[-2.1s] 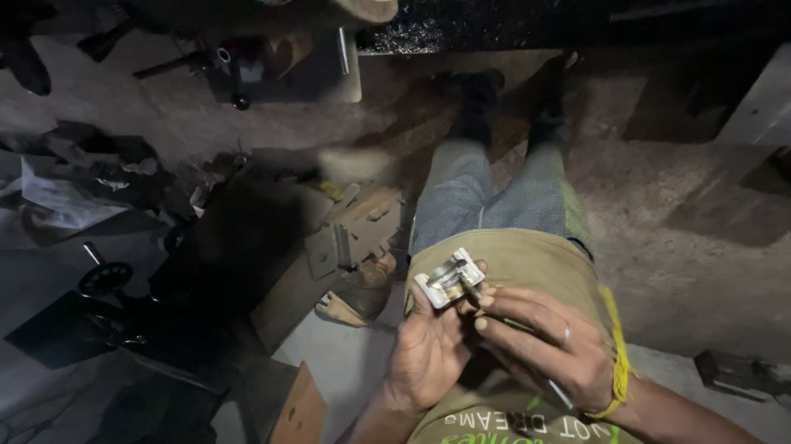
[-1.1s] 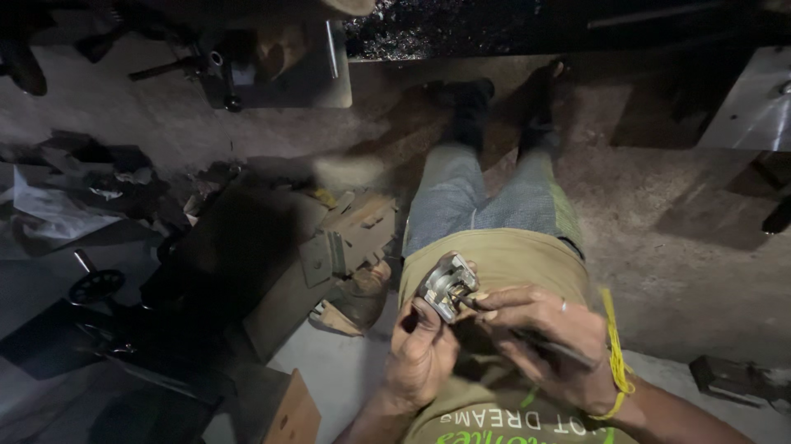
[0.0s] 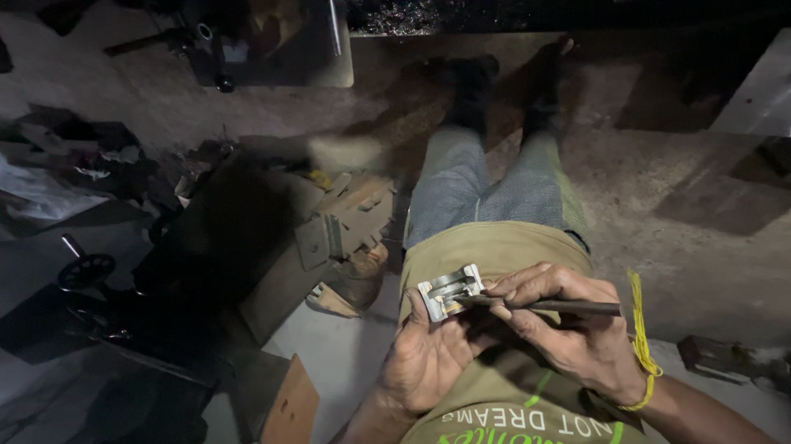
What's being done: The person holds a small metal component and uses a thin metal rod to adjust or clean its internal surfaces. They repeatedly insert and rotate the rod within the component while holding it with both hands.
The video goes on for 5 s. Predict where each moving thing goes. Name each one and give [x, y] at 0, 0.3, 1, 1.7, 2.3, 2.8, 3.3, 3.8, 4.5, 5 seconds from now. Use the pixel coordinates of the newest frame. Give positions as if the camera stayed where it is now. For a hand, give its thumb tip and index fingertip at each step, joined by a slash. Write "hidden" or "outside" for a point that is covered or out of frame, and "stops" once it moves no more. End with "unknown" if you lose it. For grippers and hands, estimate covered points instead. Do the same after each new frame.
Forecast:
thin pointed metal rod: [539, 305] [534, 309] [528, 312] [538, 314] [519, 335] [584, 327] [555, 305] [552, 312] [576, 282] [601, 348]
left hand: [410, 289]/[476, 278] [413, 288]/[479, 284] [430, 296]/[473, 287] [418, 291]/[477, 276] [427, 299]/[468, 285] [419, 303]/[457, 274] [429, 311]/[454, 282] [433, 309]/[458, 284] [421, 300]/[476, 286] [410, 296]/[457, 276]
right hand: [506, 315]/[517, 304] [503, 324]/[511, 312] [496, 329]/[505, 314] [500, 331]/[508, 312] [507, 358]/[489, 312] [541, 320]/[555, 312] [513, 313]/[532, 298] [513, 322]/[523, 309] [541, 287]/[564, 277] [553, 308]/[580, 321]

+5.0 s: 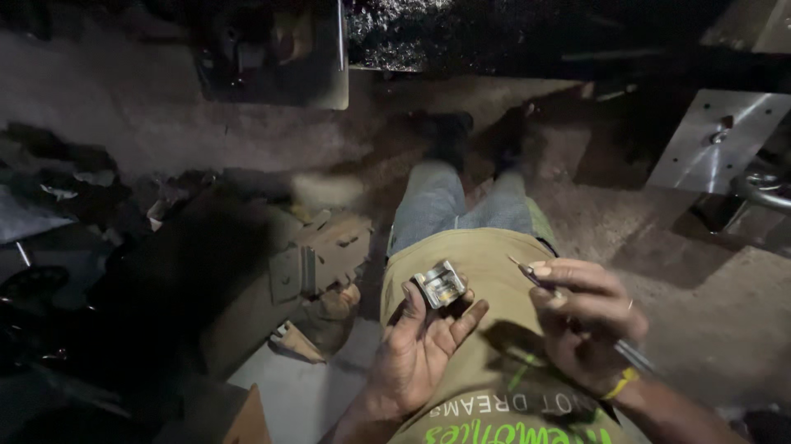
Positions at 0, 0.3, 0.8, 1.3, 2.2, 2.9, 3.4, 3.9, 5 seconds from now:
small curved metal component: [440, 285] [440, 284] [491, 382] [473, 324] [475, 282] [567, 123] outside outside outside
thin pointed metal rod: [583, 319] [643, 266] [726, 263] [724, 304] [491, 300] outside outside outside outside
left hand: [406, 287]/[449, 273] [395, 285]/[454, 259] [420, 352]/[512, 317] [411, 322]/[482, 294] [477, 312]/[494, 264] [528, 115]/[581, 95] outside outside outside
right hand: [539, 289]/[564, 294] [596, 257]/[627, 249] [703, 249]/[730, 255] [687, 289]/[690, 277] [500, 303]/[494, 267] [766, 119]/[755, 107] outside outside outside

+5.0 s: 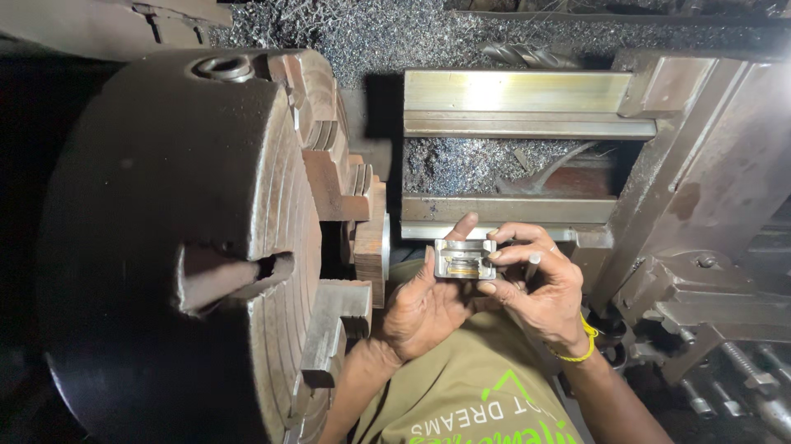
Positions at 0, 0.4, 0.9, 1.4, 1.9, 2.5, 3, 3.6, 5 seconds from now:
small curved metal component: [465, 259] [464, 264] [467, 259] [467, 262] [464, 261] [444, 249] [446, 249] [433, 253] [448, 277]
thin pointed metal rod: [531, 268] [535, 268] [528, 257] [519, 256] [517, 252] [570, 270] [513, 277] [546, 237] [508, 253]
left hand: [423, 248]/[471, 219] [427, 251]/[476, 222] [433, 260]/[462, 234] [436, 264]/[456, 247] [430, 260]/[455, 247] [416, 250]/[440, 238] [422, 254]/[439, 239] [407, 257]/[426, 243] [420, 283]/[441, 258]
right hand: [482, 286]/[496, 259] [482, 293]/[495, 266] [481, 276]/[493, 250] [482, 276]/[489, 253] [482, 277]/[489, 254] [598, 279]/[578, 264] [515, 293]/[513, 277] [539, 249]/[549, 243] [541, 184]/[546, 170]

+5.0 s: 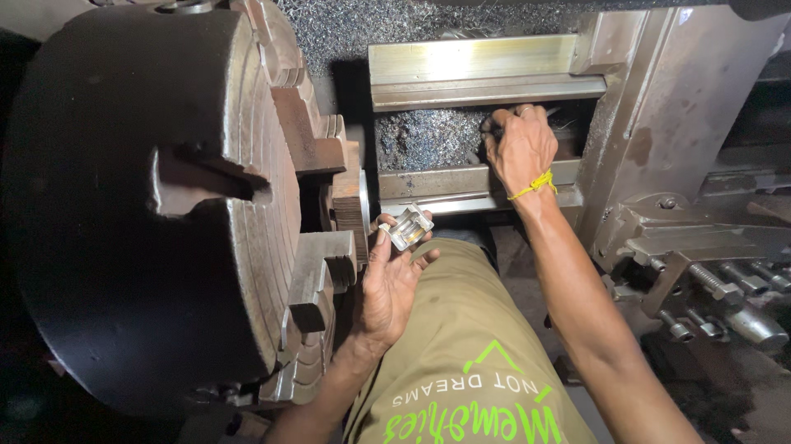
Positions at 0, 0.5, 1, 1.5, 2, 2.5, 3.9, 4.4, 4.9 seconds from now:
small curved metal component: [407, 228] [405, 218] [417, 208] [419, 207] [430, 183] [438, 210] [414, 222] [417, 219] [422, 220]
short flat metal blade: hidden hidden [440, 214] [451, 200] [464, 185] [454, 219] [480, 180] [446, 230] [429, 232]
left hand: [379, 236]/[398, 212] [375, 221]/[398, 201] [392, 222]/[403, 198] [406, 225]/[404, 192] [413, 200]/[413, 174] [418, 226]/[423, 204] [391, 224]/[405, 211] [390, 223]/[409, 208] [407, 233]/[413, 210]
right hand: [491, 136]/[493, 121] [474, 185]/[472, 171] [447, 220]/[453, 206] [447, 226]/[445, 205] [463, 202]/[467, 182] [462, 236]/[463, 219] [471, 196]/[479, 195] [452, 241]/[456, 232] [435, 241]/[436, 239]

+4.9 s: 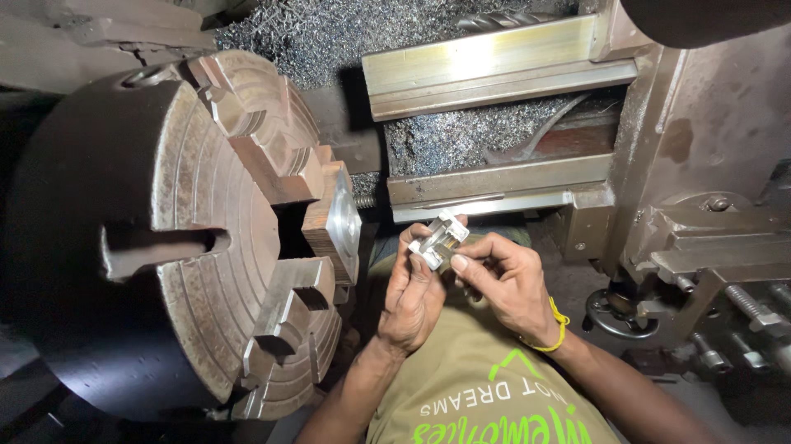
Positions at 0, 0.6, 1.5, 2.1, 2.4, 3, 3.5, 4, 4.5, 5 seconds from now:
small curved metal component: [439, 241] [435, 239] [435, 238] [434, 240] [438, 242] [431, 249] [429, 254] [426, 255] [431, 255] [425, 259]
short flat metal blade: [447, 252] [465, 251] [456, 248] [449, 246] [444, 260] [458, 255] [450, 252] [444, 257] [444, 257] [438, 268]
left hand: [422, 254]/[430, 230] [411, 252]/[429, 223] [420, 252]/[427, 238] [417, 259]/[427, 239] [421, 263]/[428, 237] [422, 274]/[429, 223] [421, 275]/[433, 228] [416, 276]/[433, 234] [413, 265]/[437, 244] [410, 271]/[431, 242]
right hand: [455, 261]/[456, 257] [474, 265]/[477, 259] [490, 230]/[495, 237] [459, 269]/[461, 256] [452, 276]/[459, 266] [471, 269]/[476, 259] [481, 257]/[468, 247] [481, 266]/[461, 249] [467, 266]/[452, 250] [475, 280]/[451, 257]

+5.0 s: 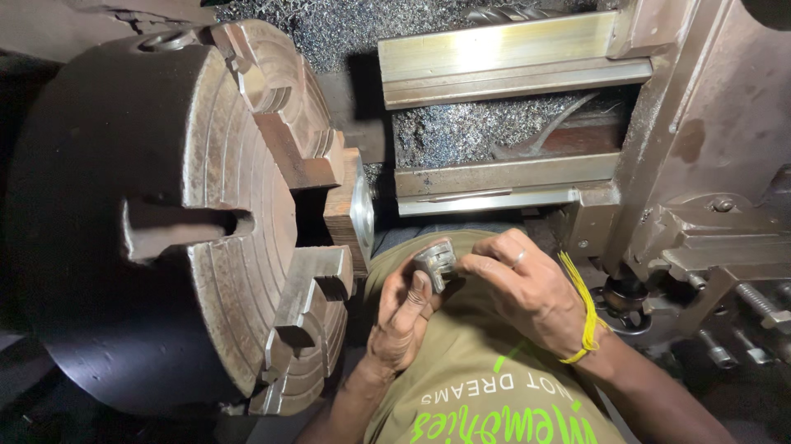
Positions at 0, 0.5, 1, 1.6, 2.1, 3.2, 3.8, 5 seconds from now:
short flat metal blade: [451, 273] [451, 271] [452, 268] [455, 272] [452, 277] [480, 265] [476, 264] [440, 266]
left hand: [421, 275]/[440, 247] [421, 274]/[441, 246] [410, 268]/[448, 246] [417, 279]/[446, 245] [417, 278]/[449, 245] [420, 295]/[435, 232] [404, 249]/[437, 232] [405, 242]/[445, 220]
right hand: [487, 286]/[465, 262] [495, 283]/[466, 256] [471, 272]/[467, 260] [491, 278]/[474, 263] [482, 282]/[468, 268] [497, 269]/[495, 255] [485, 277]/[486, 259] [452, 292]/[450, 271]

